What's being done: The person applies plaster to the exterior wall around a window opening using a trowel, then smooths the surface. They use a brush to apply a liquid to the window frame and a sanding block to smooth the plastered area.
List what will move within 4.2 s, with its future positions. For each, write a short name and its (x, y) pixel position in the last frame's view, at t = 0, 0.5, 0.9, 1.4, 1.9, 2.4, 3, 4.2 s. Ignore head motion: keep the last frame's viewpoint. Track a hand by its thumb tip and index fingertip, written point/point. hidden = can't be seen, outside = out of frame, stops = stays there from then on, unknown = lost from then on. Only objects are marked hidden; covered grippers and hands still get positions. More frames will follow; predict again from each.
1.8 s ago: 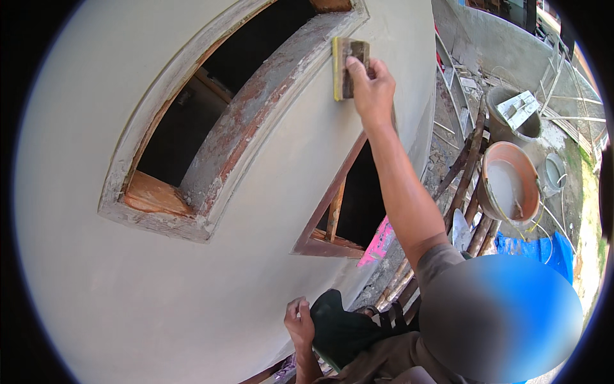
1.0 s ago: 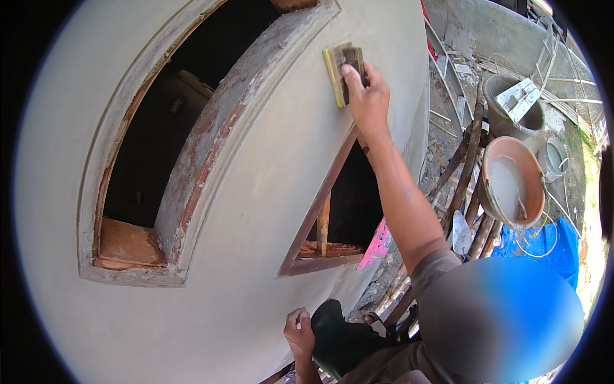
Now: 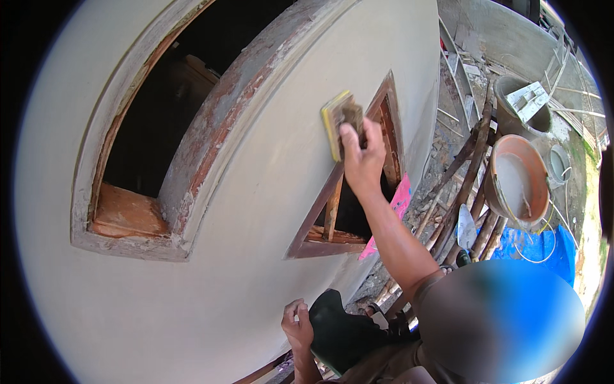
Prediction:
yellow sponge float with wooden handle: (342, 125) (344, 92) (251, 209) (296, 215) (515, 161) (515, 191) (524, 190) (504, 173)
left hand: (302, 307)/(301, 303) (303, 315)/(302, 311) (306, 312)/(304, 307) (302, 308)/(302, 302) (304, 301)/(306, 296) (316, 287)/(313, 286) (313, 279)/(312, 278) (357, 253)/(353, 251)
right hand: (341, 132)/(350, 124) (321, 123)/(329, 114) (258, 231)/(253, 212) (300, 237)/(283, 229) (518, 159)/(523, 157) (523, 190)/(530, 192) (531, 197)/(534, 198) unknown

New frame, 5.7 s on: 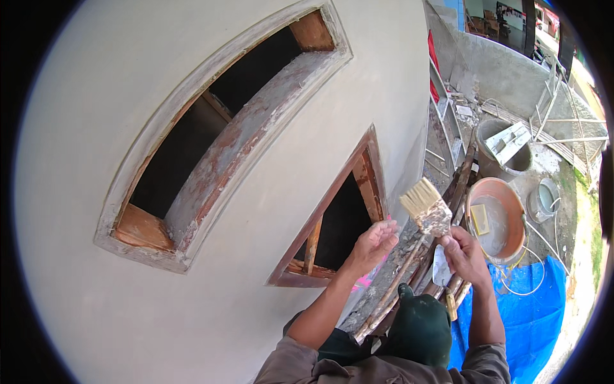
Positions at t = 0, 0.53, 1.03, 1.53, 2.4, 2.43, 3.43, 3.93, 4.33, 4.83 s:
plaster-stained paintbrush: (432, 214) (407, 191) (416, 93) (386, 77) (227, 314) (246, 303) (376, 98) (356, 30) (356, 55) (146, 292)
left hand: (389, 235)/(392, 228) (381, 175)/(396, 172) (301, 314)/(295, 303) outside outside outside outside outside outside outside
right hand: (460, 236)/(455, 247) (411, 197)/(411, 173) (412, 77)/(417, 84) (372, 59)/(384, 68) (214, 302)/(247, 281) (223, 296)/(259, 275) (379, 71)/(391, 89) (352, 8)/(361, 24) (353, 29)/(374, 57) (137, 273)/(185, 248)

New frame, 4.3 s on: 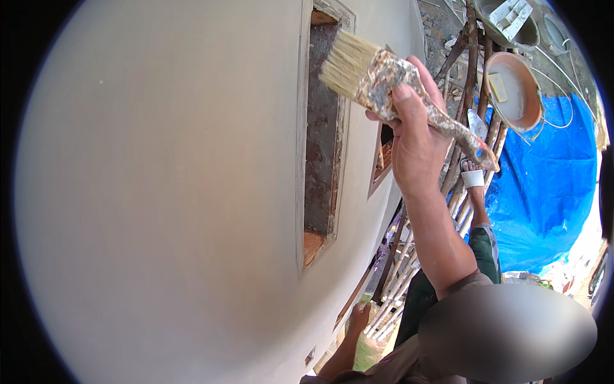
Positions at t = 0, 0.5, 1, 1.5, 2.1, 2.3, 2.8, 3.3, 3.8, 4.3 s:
plaster-stained paintbrush: (401, 94) (353, 275) (401, 140) (339, 270) (339, 257) (362, 159) (337, 273) (348, 254) (355, 259) (363, 252)
left hand: (369, 303)/(364, 302) (377, 289)/(371, 283) (412, 168)/(404, 158) (426, 152)/(416, 142) (419, 156)/(411, 147) (417, 158)/(408, 149) (417, 161)/(408, 154) stops
right hand: (400, 88)/(403, 65) (345, 273)/(348, 241) (406, 156)/(412, 112) (348, 261)/(338, 285) (350, 242)/(337, 268) (364, 152)/(340, 167) (337, 272)/(321, 276) (347, 254)/(334, 255) (350, 262)/(332, 255) (353, 252)/(336, 250)

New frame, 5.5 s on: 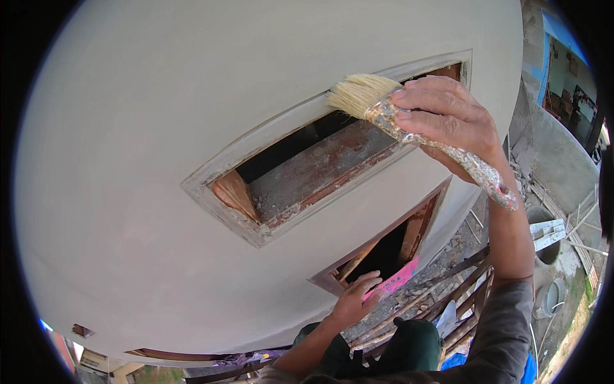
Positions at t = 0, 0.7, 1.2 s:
plaster-stained paintbrush: (413, 127) (505, 79) (506, 79)
left hand: (381, 294)/(378, 280) (324, 193)/(298, 171) (321, 193)/(296, 170)
right hand: (414, 143)/(400, 120) (499, 84)/(494, 65) (492, 70)/(497, 56)

